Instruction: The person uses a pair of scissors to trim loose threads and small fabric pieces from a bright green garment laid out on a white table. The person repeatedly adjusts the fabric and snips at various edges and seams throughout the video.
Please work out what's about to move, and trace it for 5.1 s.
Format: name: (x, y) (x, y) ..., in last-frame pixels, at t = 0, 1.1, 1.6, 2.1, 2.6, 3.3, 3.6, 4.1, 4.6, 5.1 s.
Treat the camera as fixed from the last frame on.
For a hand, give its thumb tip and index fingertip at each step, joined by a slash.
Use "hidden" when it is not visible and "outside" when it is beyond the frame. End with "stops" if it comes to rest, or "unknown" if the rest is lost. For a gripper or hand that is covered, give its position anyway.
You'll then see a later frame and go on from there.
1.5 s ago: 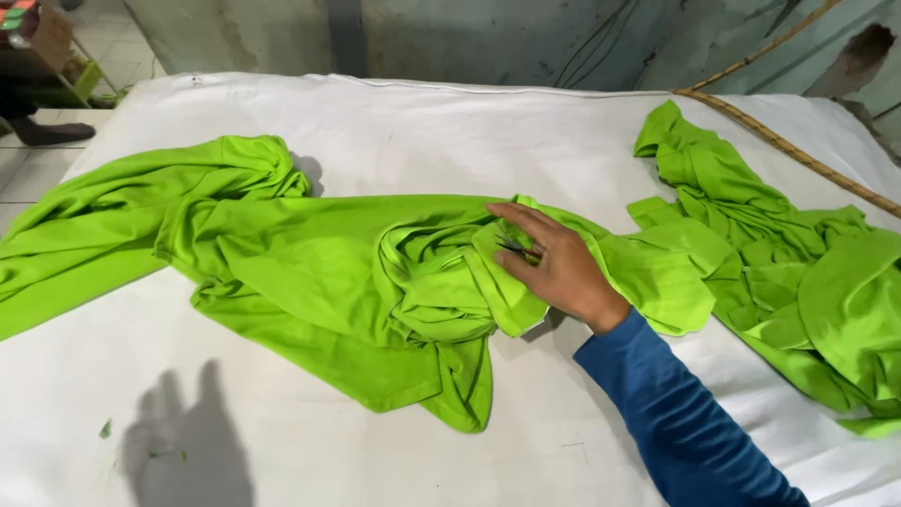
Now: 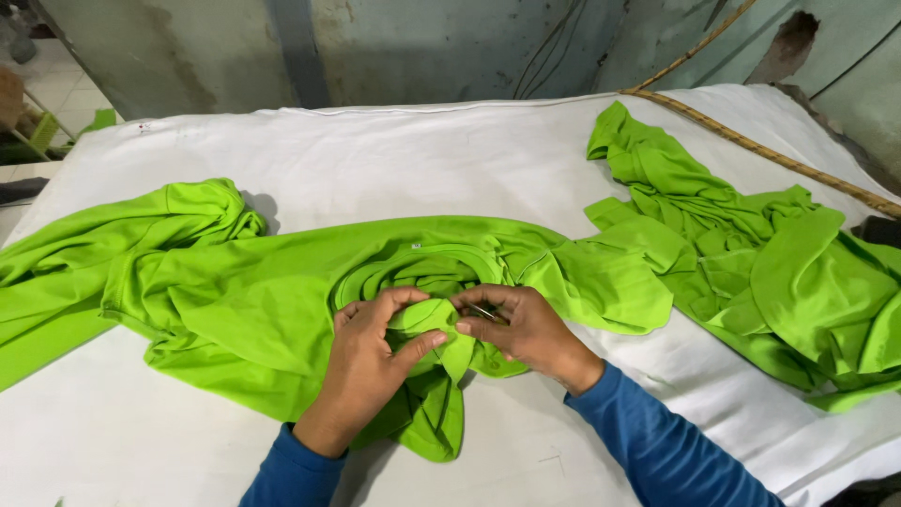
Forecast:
small thread snips: (487, 311) (476, 313) (469, 322) (452, 332) (550, 313) (513, 317) (499, 320) (511, 324) (531, 287) (542, 300)
left hand: (445, 347)/(422, 308) (417, 334)/(425, 319) (412, 334)/(417, 346) (422, 335)/(420, 335) unknown
right hand: (461, 333)/(454, 311) (462, 331)/(460, 319) (461, 339)/(463, 315) (452, 340)/(450, 333) (524, 324)/(528, 305) (489, 333)/(479, 318) (474, 334)/(465, 320) (492, 341)/(516, 343) (509, 297)/(502, 301) (507, 310)/(509, 309)

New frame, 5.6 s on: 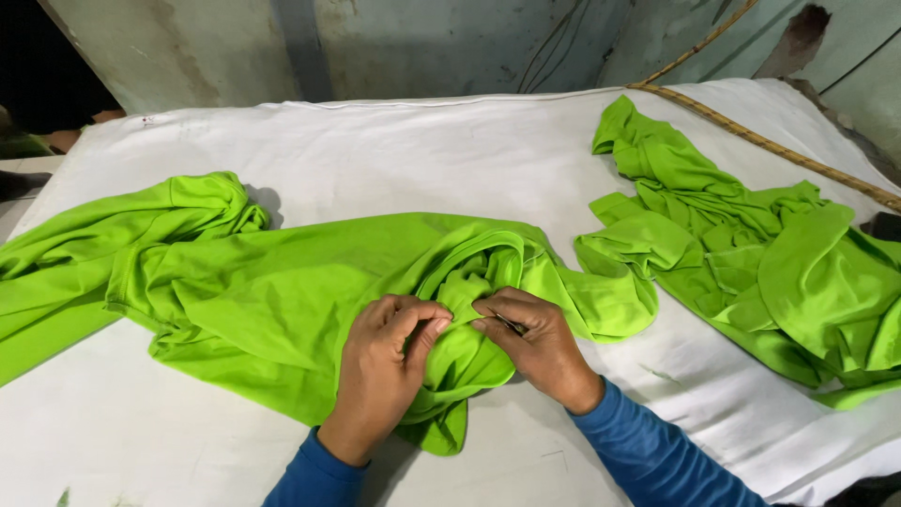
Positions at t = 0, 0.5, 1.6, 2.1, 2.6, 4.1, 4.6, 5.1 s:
small thread snips: (508, 323) (493, 322) (562, 285) (538, 280) (534, 276) (499, 323) (503, 322) (536, 297)
left hand: (441, 329)/(445, 323) (428, 322)/(436, 322) (145, 466)/(138, 453) (524, 387)/(507, 340) (487, 340)/(479, 296) (463, 309)/(465, 311) (430, 312)/(426, 318) unknown
right hand: (474, 331)/(471, 323) (476, 348)/(478, 308) (534, 307)/(542, 279) (514, 302)/(509, 293) (511, 296)/(508, 293) (495, 343)/(501, 322) (501, 331)/(508, 328) (502, 317)/(512, 304)

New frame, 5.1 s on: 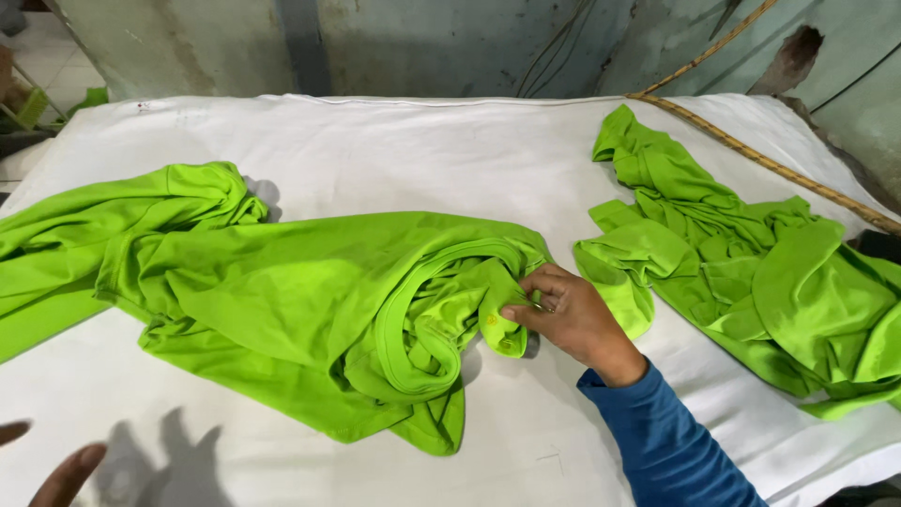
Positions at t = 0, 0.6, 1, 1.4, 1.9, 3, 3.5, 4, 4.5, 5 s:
small thread snips: (541, 300) (544, 290) (547, 290) (558, 285) (554, 307) (558, 293) (555, 297) (543, 299) (508, 319) (587, 258)
right hand: (506, 318)/(516, 306) (512, 319)/(535, 315) (515, 308)/(514, 292) (536, 298)/(540, 270) (524, 325)/(531, 306) (518, 316)/(510, 266) (520, 317)/(501, 266) (526, 322)/(531, 297) (498, 341)/(506, 325) (571, 283)/(582, 273)

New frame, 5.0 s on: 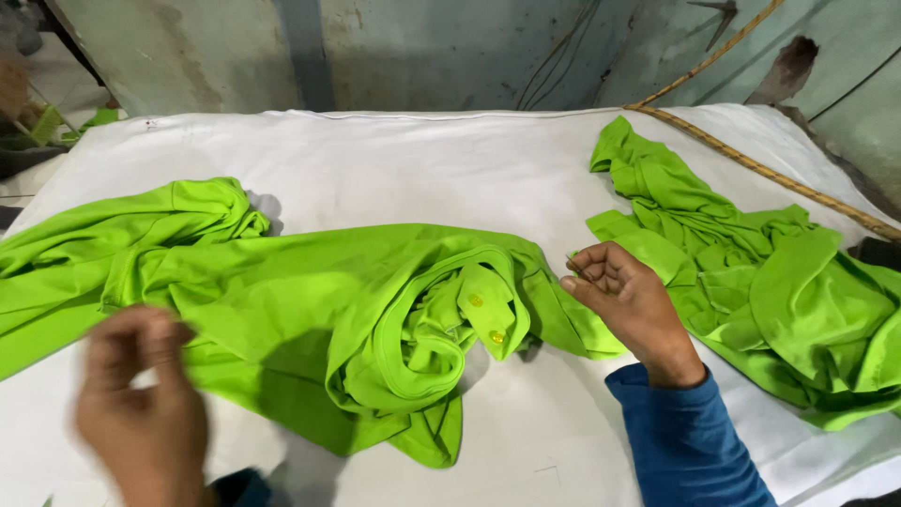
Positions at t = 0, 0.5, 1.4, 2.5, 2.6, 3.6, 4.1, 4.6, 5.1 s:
small thread snips: (579, 269) (532, 286) (540, 292) (527, 308) (532, 313) (560, 293) (529, 302) (544, 289) (529, 295)
left hand: (165, 333)/(172, 339) (406, 366)/(389, 329) (480, 319)/(478, 300) (466, 306)/(468, 308) (467, 306)/(468, 310) (461, 309)/(460, 311) (144, 366)/(107, 452) (484, 306)/(455, 253) (485, 312)/(474, 281)
right hand: (563, 294)/(574, 284) (507, 304)/(512, 312) (503, 298)/(507, 310) (488, 316)/(510, 321) (507, 328)/(522, 311) (531, 307)/(549, 288) (500, 303)/(543, 324) (516, 304)/(531, 303) (513, 302)/(509, 309)

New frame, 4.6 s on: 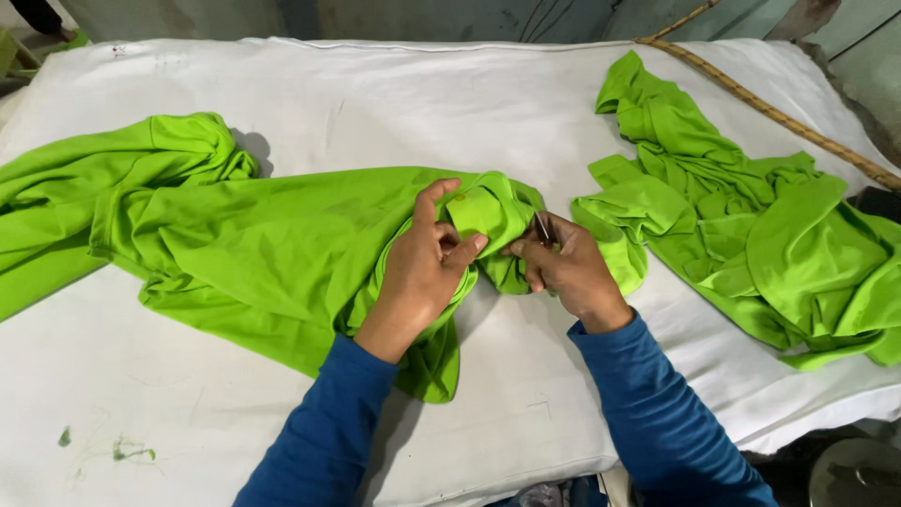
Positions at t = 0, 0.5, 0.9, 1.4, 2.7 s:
small thread snips: (543, 232) (527, 238) (550, 224) (546, 229) (513, 217)
left hand: (482, 248)/(453, 193) (483, 255)/(473, 223) (478, 248)/(481, 229) (475, 243)/(477, 242) (457, 229)/(457, 228)
right hand: (514, 248)/(530, 246) (510, 245)/(507, 252) (514, 232)/(513, 234) (511, 236)/(511, 247) (521, 230)/(508, 213)

